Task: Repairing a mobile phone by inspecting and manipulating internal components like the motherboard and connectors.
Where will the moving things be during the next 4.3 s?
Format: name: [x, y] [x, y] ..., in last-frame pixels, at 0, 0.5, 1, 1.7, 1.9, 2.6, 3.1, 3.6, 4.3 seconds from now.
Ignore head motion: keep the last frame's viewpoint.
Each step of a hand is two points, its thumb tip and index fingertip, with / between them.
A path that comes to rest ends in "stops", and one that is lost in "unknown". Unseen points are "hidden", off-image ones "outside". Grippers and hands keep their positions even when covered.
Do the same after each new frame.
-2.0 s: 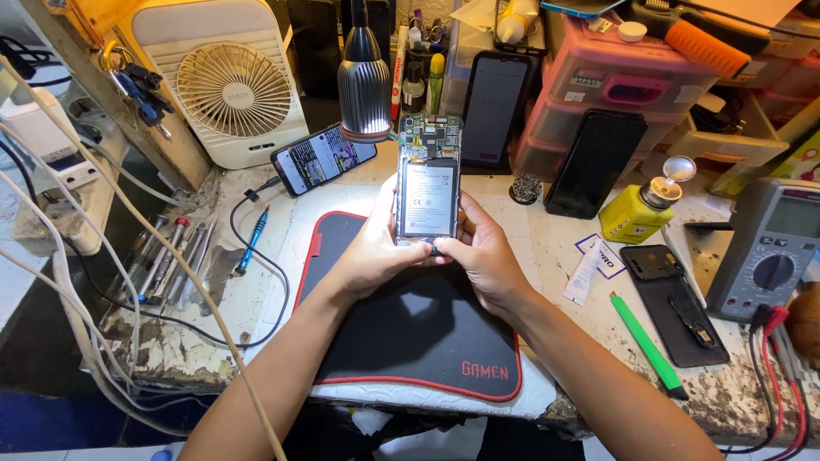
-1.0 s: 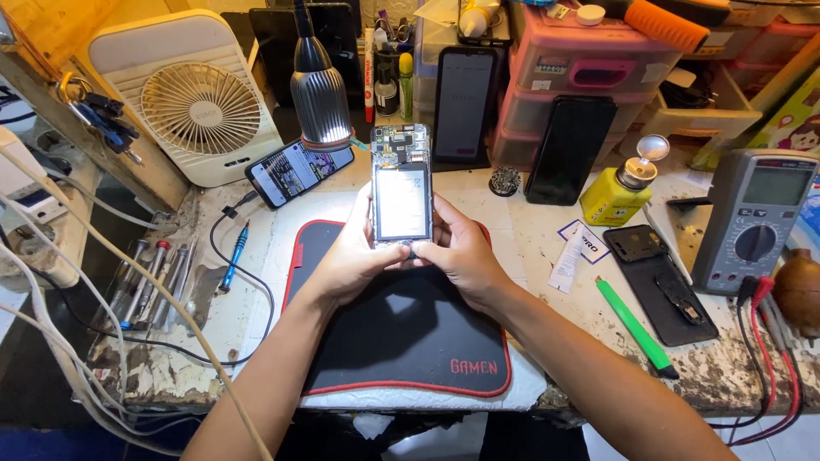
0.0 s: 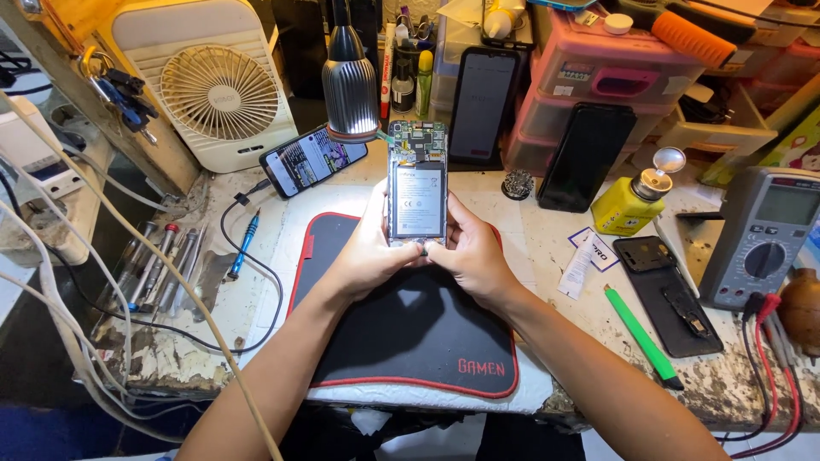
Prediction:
right hand: [422, 246]/[436, 182] [416, 260]/[435, 178] [412, 261]/[435, 180] [413, 265]/[434, 193] [415, 265]/[435, 192] [432, 241]/[431, 185] [428, 244]/[428, 187] [429, 243]/[426, 189] [431, 230]/[425, 183]

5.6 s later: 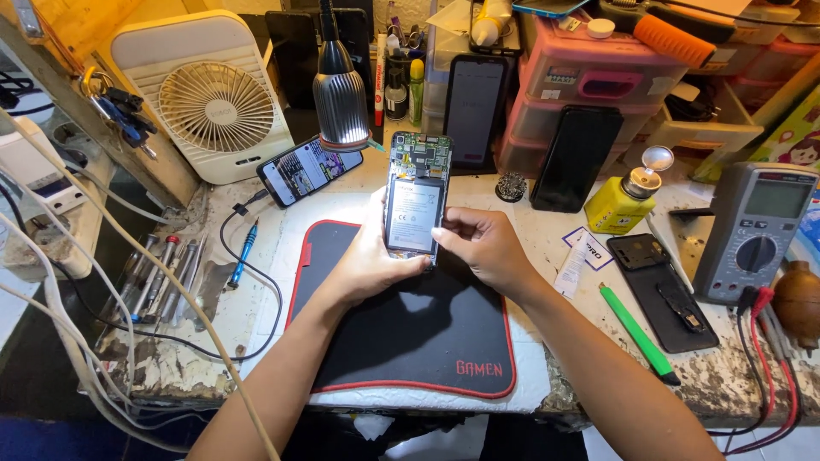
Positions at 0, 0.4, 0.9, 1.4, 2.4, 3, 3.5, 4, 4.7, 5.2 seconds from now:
opened smartphone with exposed battery and motherboard: [416, 201] [425, 205] [421, 205] [418, 203] [421, 201] [422, 205] [423, 206] [424, 211] [422, 213] [431, 217]
left hand: [432, 262]/[397, 181] [437, 265]/[406, 181] [436, 264]/[401, 184] [438, 261]/[404, 185] [434, 261]/[400, 184] [437, 262]/[401, 184] [429, 247]/[408, 190] [433, 249]/[410, 191] [424, 249]/[404, 194] [433, 257]/[424, 202]
right hand: [428, 230]/[421, 231] [448, 211]/[442, 239] [448, 229]/[440, 240] [437, 235]/[419, 231] [454, 232]/[446, 242] [454, 218]/[441, 244] [451, 219]/[443, 214] [458, 217]/[447, 222] [453, 221]/[442, 227] [465, 203]/[459, 249]

